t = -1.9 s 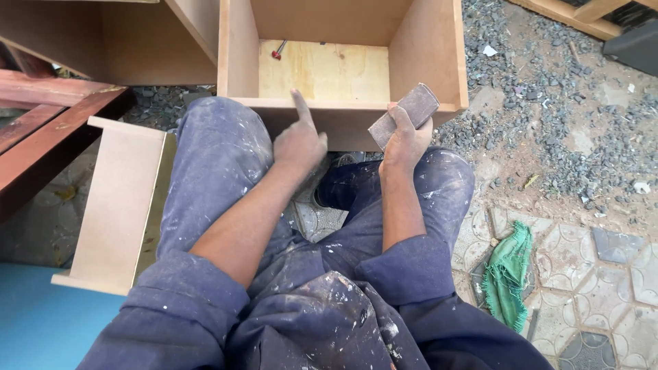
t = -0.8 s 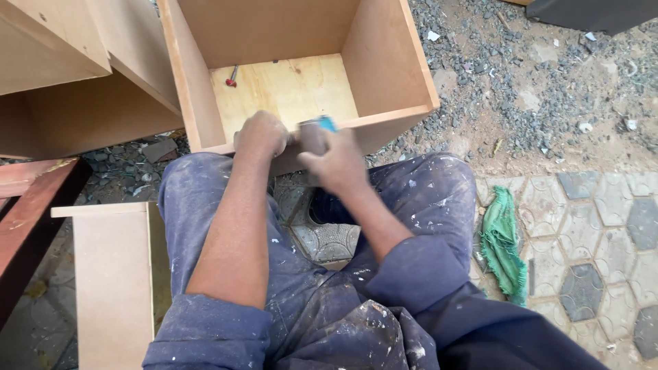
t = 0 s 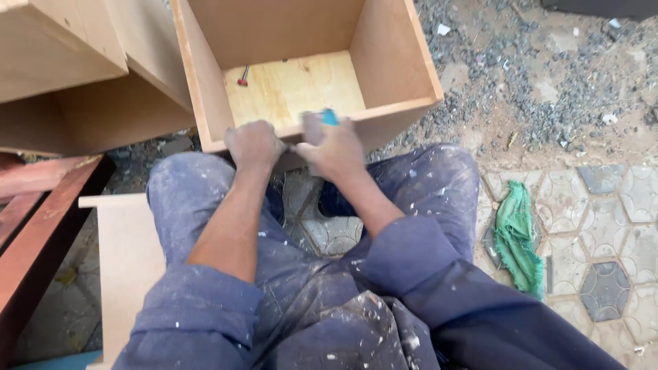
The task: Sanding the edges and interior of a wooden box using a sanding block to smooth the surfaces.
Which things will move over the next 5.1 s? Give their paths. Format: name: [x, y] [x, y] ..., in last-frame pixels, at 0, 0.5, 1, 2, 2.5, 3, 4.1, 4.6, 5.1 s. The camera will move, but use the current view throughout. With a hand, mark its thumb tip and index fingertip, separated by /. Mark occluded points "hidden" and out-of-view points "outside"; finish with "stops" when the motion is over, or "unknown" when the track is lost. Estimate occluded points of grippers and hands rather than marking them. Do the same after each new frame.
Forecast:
sandpaper-wrapped blue sanding block: [319, 127] [321, 133] [315, 134] [314, 114] [306, 120] [312, 119] [389, 102] stops
left hand: [268, 138]/[267, 141] [278, 143]/[272, 141] [277, 140]/[268, 138] [276, 142]/[269, 135] [283, 148]/[268, 138] [271, 140]/[264, 136] [333, 160]/[320, 120] [320, 164]/[299, 124] [315, 158]/[283, 122]
right hand: [297, 148]/[320, 133] [307, 155]/[327, 142] [311, 159]/[317, 140] [307, 144]/[293, 123] [316, 135]/[301, 127] [315, 142]/[291, 125] [380, 131]/[389, 102] [376, 130]/[395, 103] [371, 127]/[392, 98]

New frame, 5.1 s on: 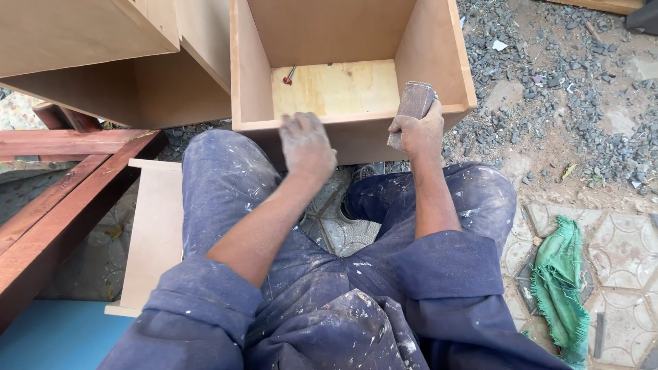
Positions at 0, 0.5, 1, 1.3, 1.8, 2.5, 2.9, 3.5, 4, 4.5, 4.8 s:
sandpaper-wrapped blue sanding block: [412, 109] [410, 107] [407, 104] [412, 101] [428, 101] [418, 114] [417, 115] [381, 115] [347, 125] [348, 126] [415, 114]
left hand: [331, 152]/[306, 114] [360, 163]/[361, 121] [318, 157]/[279, 125] [341, 159]/[326, 116] [362, 146]/[360, 115] [380, 148]/[380, 150] [321, 127]/[308, 118] [317, 129]/[310, 121] [318, 97]/[315, 121] [318, 91]/[310, 101] [316, 94]/[310, 97]
right hand: [389, 129]/[415, 103] [385, 119]/[415, 100] [385, 111]/[413, 96] [392, 106]/[420, 90] [407, 97]/[448, 82] [391, 118]/[426, 104] [392, 120]/[416, 109] [364, 129]/[371, 126] [326, 138]/[345, 125] [328, 140]/[343, 130] [396, 122]/[409, 119]

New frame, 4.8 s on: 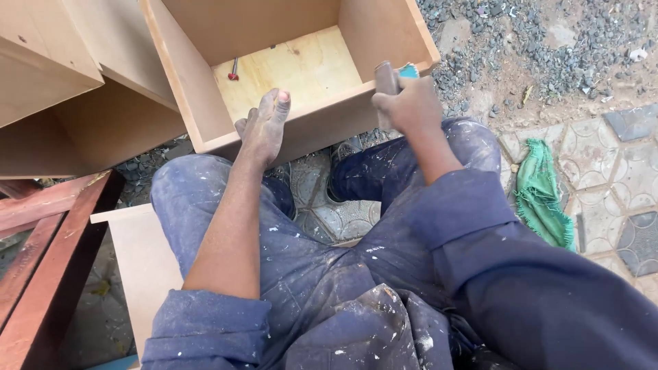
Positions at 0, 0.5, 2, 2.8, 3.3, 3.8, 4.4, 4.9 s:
sandpaper-wrapped blue sanding block: [392, 86] [399, 84] [407, 86] [339, 112] [322, 118] [366, 99] [368, 94] [364, 92]
left hand: [283, 92]/[275, 94] [281, 89]/[269, 88] [283, 90]/[275, 92] [289, 114]/[288, 117] [301, 116]/[295, 119] [301, 112]/[305, 108] [322, 131]/[312, 100] [301, 132]/[273, 110]
right hand: [374, 100]/[385, 93] [385, 97]/[392, 95] [388, 104]/[413, 68] [324, 137]/[347, 96] [304, 147]/[329, 109] [351, 125]/[370, 91] [349, 116]/[377, 77] [348, 117]/[373, 76]

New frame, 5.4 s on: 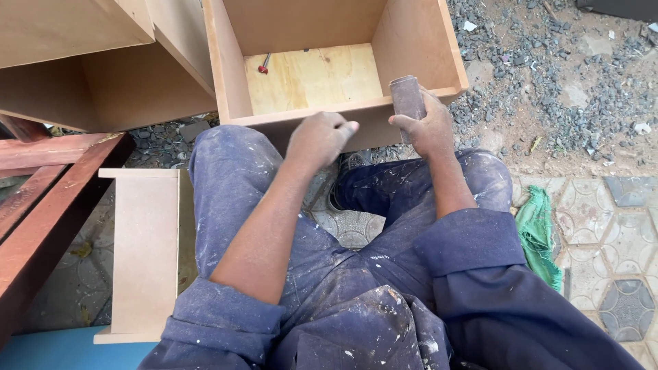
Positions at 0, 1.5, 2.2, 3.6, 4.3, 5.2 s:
sandpaper-wrapped blue sanding block: [407, 103] [356, 97] [433, 96] [419, 100] [398, 109] [410, 105]
left hand: [353, 127]/[348, 132] [317, 81]/[328, 68] [369, 101]/[369, 97] [359, 114]/[354, 113] stops
right hand: [392, 125]/[407, 96] [352, 124]/[363, 100] [426, 125]/[448, 85] [411, 128]/[430, 94] [389, 135]/[403, 99] [399, 128]/[417, 98]

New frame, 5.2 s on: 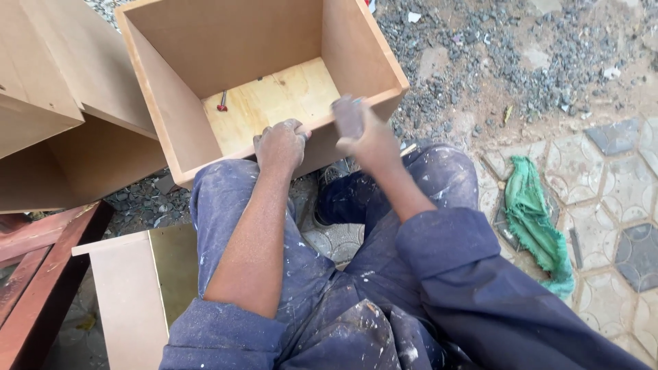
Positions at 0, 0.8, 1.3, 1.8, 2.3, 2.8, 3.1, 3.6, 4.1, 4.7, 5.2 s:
sandpaper-wrapped blue sanding block: [349, 119] [334, 128] [315, 108] [312, 130] [308, 151] [307, 151] [360, 117] [350, 122] [326, 134] [323, 143] [351, 119]
left hand: [306, 134]/[304, 130] [306, 107]/[313, 111] [266, 82]/[274, 84] [248, 77]/[267, 89] [275, 85]/[289, 97] [272, 92]/[277, 84] [299, 119]/[300, 123] [290, 97]/[295, 128] [284, 89]/[293, 125] [285, 94]/[294, 129] [289, 99]/[291, 128]
right hand: [341, 144]/[354, 110] [330, 154]/[339, 121] [316, 133]/[327, 126] [276, 149]/[285, 140] [304, 178]/[311, 136] [304, 177]/[311, 138] [356, 143]/[370, 117] [344, 149]/[357, 124] [322, 157]/[332, 128] [319, 168]/[328, 134] [348, 144]/[365, 105]

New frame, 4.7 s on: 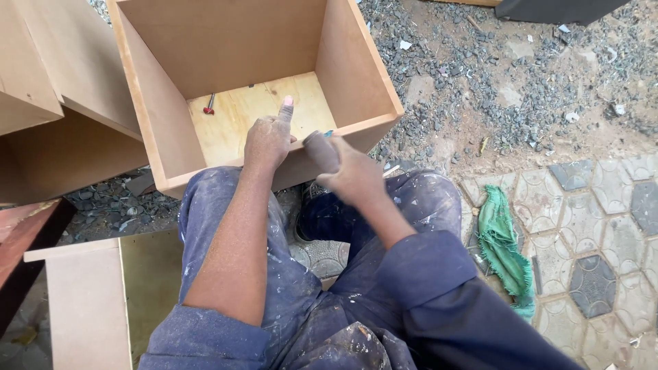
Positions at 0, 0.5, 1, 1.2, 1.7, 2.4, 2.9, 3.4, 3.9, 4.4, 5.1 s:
sandpaper-wrapped blue sanding block: [322, 152] [351, 131] [330, 138] [332, 130] [312, 138] [303, 160] [299, 161] [307, 151] [311, 151] [314, 149] [358, 134]
left hand: [288, 100]/[292, 136] [292, 105]/[289, 134] [294, 104]/[292, 133] [295, 105]/[296, 136] [290, 103]/[294, 133] [277, 105]/[282, 121] [272, 118]/[276, 124] [268, 117]/[273, 131] [267, 104]/[268, 127] stops
right hand: [317, 178]/[327, 143] [347, 155]/[366, 118] [323, 163]/[341, 124] [324, 155]/[341, 116] [307, 163]/[322, 125] [301, 187]/[309, 144] [301, 189]/[308, 146] [308, 178]/[317, 148] [307, 177]/[319, 139] [299, 173]/[322, 139] [342, 151]/[372, 117]

